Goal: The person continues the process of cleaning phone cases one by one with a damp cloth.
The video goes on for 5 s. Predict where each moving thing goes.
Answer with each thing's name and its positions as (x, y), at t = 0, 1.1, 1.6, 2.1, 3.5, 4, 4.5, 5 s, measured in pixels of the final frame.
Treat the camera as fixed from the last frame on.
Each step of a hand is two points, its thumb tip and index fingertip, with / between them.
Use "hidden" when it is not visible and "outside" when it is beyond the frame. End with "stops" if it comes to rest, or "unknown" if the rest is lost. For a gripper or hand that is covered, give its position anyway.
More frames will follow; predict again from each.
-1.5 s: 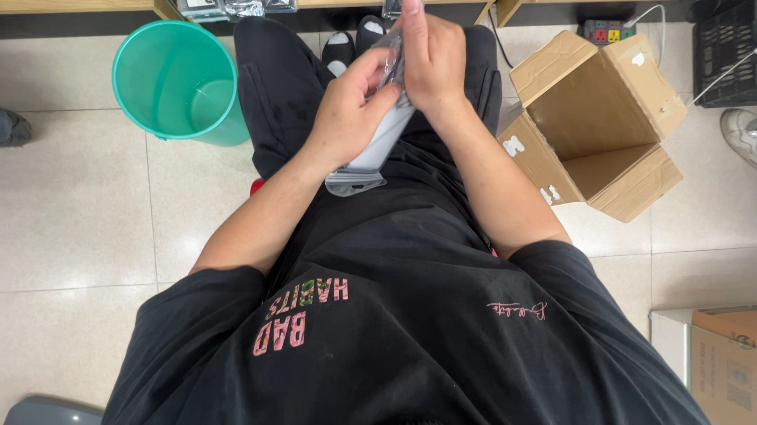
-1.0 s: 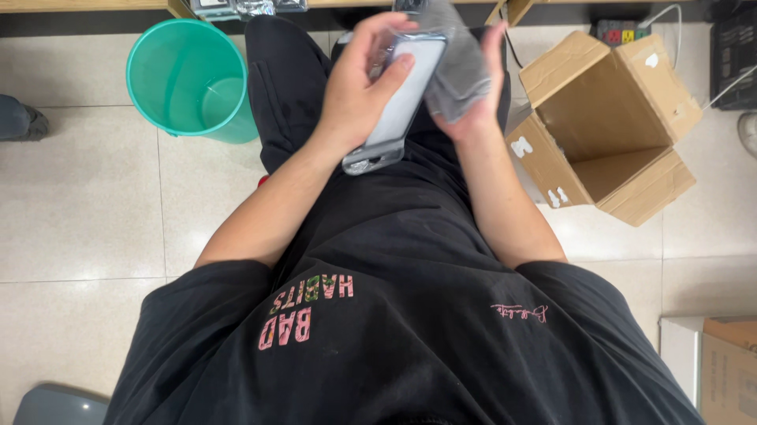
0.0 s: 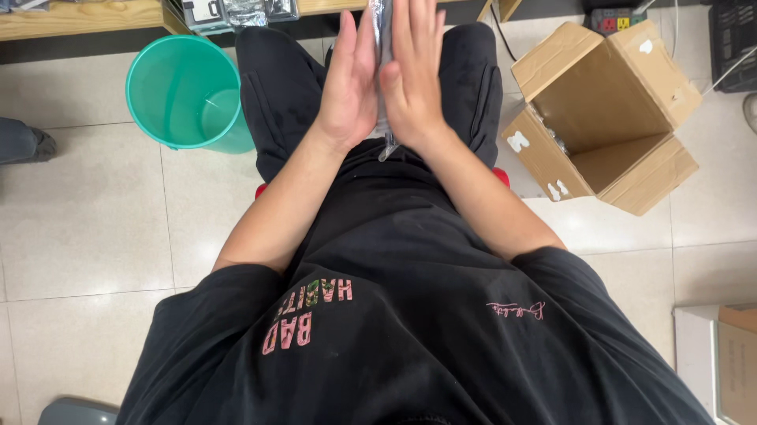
blue glitter phone case in clear bag: (383, 77) (380, 100) (350, 60) (356, 32) (401, 71) (398, 63) outside (366, 16)
grey cleaning cloth: (387, 71) (407, 45) (376, 98) (379, 77) (437, 25) (425, 9) (471, 44) (427, 47)
left hand: (347, 27)/outside (395, 88)/(400, 45) (296, 2)/(316, 7) outside (415, 16)/(417, 1) (414, 12)/(412, 23) outside outside
right hand: (393, 76)/outside outside/(413, 18) (370, 71)/(368, 79) (410, 32)/(361, 35) (424, 30)/(435, 28) outside/(428, 6) (502, 8)/(478, 30) (422, 27)/(418, 27)

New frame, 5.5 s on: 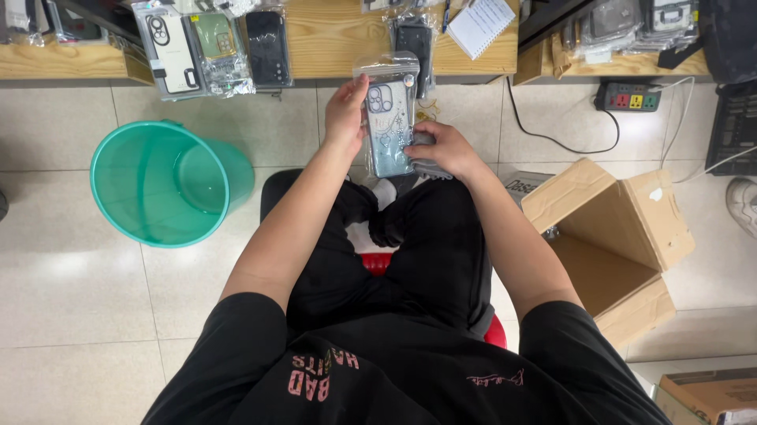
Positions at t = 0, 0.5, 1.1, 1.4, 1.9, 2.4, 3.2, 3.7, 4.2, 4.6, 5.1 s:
blue glitter phone case in clear bag: (389, 122) (418, 71) (423, 53) stops
grey cleaning cloth: (428, 157) (442, 101) (446, 84) (481, 124) (487, 182) (481, 175) (461, 173) (462, 173) (433, 168) (402, 214) (459, 264)
black phone case in clear bag: (267, 47) (267, 47) (267, 47) (267, 47) (273, 39) (281, 34) (288, 27) (310, 35) (353, 96) (371, 202) (356, 247)
left hand: (372, 75)/(373, 87) (415, 93)/(394, 101) (405, 89)/(393, 101) (297, 55)/(305, 68) (271, 66)/(277, 74) (275, 58)/(279, 63) (297, 51)/(279, 63) (322, 70)/(320, 69) (364, 160)/(359, 139) (366, 261)/(398, 231) (343, 302)/(369, 272)
right hand: (405, 157)/(407, 139) (412, 94)/(423, 82) (438, 82)/(452, 62) (495, 108)/(481, 105) (509, 177)/(509, 171) (501, 168)/(502, 164) (480, 168)/(485, 162) (480, 169)/(486, 164) (471, 186)/(463, 148) (390, 255)/(408, 203) (529, 294)/(483, 242)

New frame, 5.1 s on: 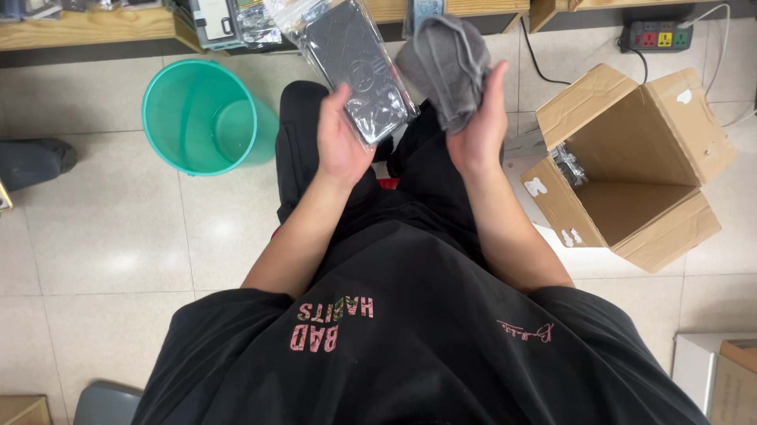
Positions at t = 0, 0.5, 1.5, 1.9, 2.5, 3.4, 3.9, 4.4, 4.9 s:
grey cleaning cloth: (446, 68) (370, 110) (403, 100) (439, 63) (373, 144) (399, 138) (405, 137) (400, 149) (410, 167)
black phone case in clear bag: (357, 68) (386, 104) (403, 157) (403, 144) (389, 127) (413, 165) (410, 159) (408, 159) (404, 160)
left hand: (345, 92)/(368, 74) (350, 100)/(391, 65) (393, 124)/(389, 103) (375, 116)/(384, 105) (328, 112)/(389, 124) (376, 115)/(416, 97) (350, 110)/(419, 111) (386, 124)/(409, 129) (412, 131)/(425, 125)
right hand: (506, 73)/(466, 52) (360, 131)/(368, 61) (433, 71)/(410, 82) (463, 37)/(486, 66) (384, 177)/(372, 168) (392, 130)/(381, 86) (412, 113)/(419, 98) (400, 128)/(401, 111) (395, 152)/(391, 134)

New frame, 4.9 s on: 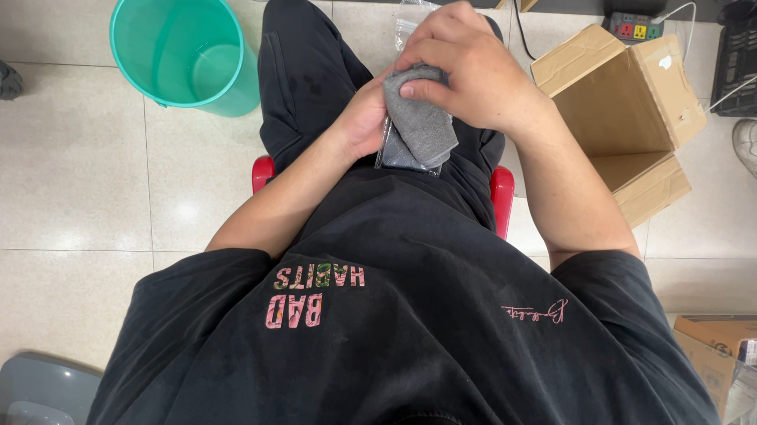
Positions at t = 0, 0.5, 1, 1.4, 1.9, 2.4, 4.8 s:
grey cleaning cloth: (420, 114) (418, 70) (402, 71) (374, 77) (364, 73) (400, 46) (430, 73)
black phone case in clear bag: (412, 109) (412, 108) (405, 101) (378, 83) (374, 79) (405, 86) (391, 41)
left hand: (422, 78)/(437, 71) (381, 67)/(417, 62) (383, 52)/(423, 38) (347, 55)/(360, 2) (360, 47)/(356, 4) (387, 33)/(415, 15) unknown
right hand: (403, 96)/(400, 74) (434, 22)/(455, 14) (398, 34)/outside (339, 118)/(352, 30) (333, 91)/(366, 13) outside/(413, 4) (468, 28)/(466, 68)

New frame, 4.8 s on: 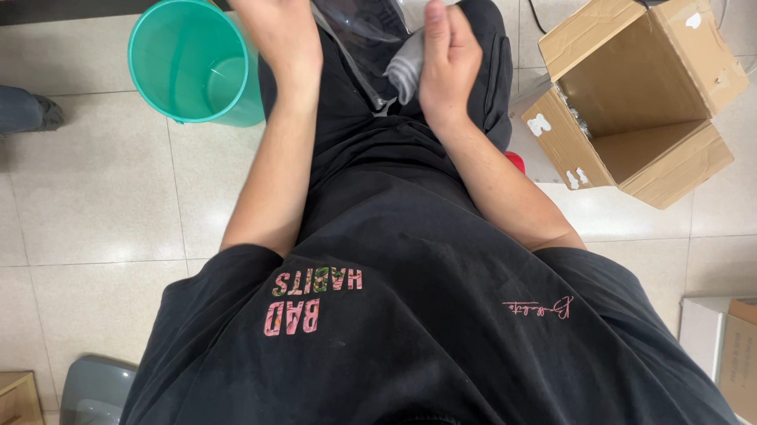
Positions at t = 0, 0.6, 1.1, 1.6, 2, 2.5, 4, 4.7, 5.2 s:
grey cleaning cloth: (408, 68) (379, 65) (380, 54) (389, 25) (351, 87) (332, 106) (357, 28) (343, 27) (344, 18)
black phone case in clear bag: (364, 41) (361, 10) (338, 17) (359, 39) (340, 39) (353, 60) (363, 119) (353, 112) (355, 118)
right hand: (439, 18)/(445, 59) (390, 33)/(400, 44) outside (358, 10)/(366, 4) (336, 125)/(322, 74) (333, 142)/(315, 88) (347, 64)/outside (334, 74)/(325, 2) (336, 64)/outside

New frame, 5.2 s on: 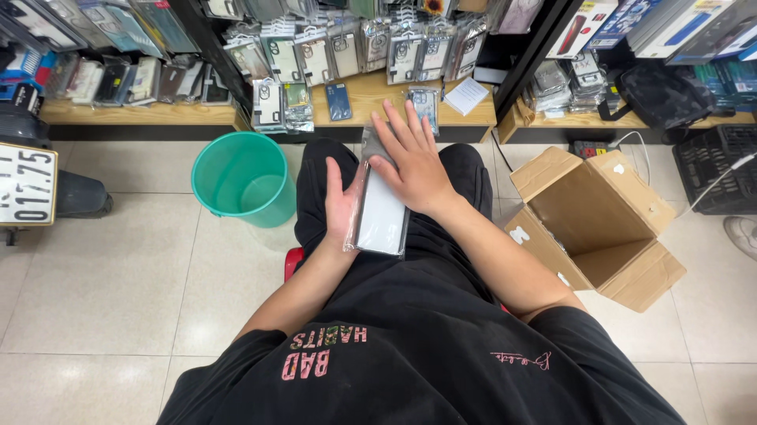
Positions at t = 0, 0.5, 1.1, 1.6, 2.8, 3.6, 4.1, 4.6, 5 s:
grey cleaning cloth: (378, 144) (380, 152) (391, 143) (385, 137) (390, 115) (365, 81) (411, 68) (423, 80) (406, 118)
black phone case in clear bag: (382, 203) (383, 209) (387, 207) (389, 208) (393, 181) (394, 162) (391, 139) (412, 155) (420, 166)
left hand: (331, 162)/(379, 154) (336, 165)/(385, 158) (340, 164)/(394, 159) (347, 164)/(399, 162) (354, 138)/(391, 119) (358, 120)/(388, 93) (381, 90)/(380, 72) (386, 117)/(383, 106) (413, 172)/(427, 151)
right hand: (370, 170)/(369, 127) (378, 173)/(375, 137) (386, 163)/(383, 123) (385, 152)/(380, 116) (393, 114)/(390, 86) (377, 82)/(371, 47) (422, 47)/(410, 46) (408, 87)/(418, 60) (387, 132)/(387, 95)

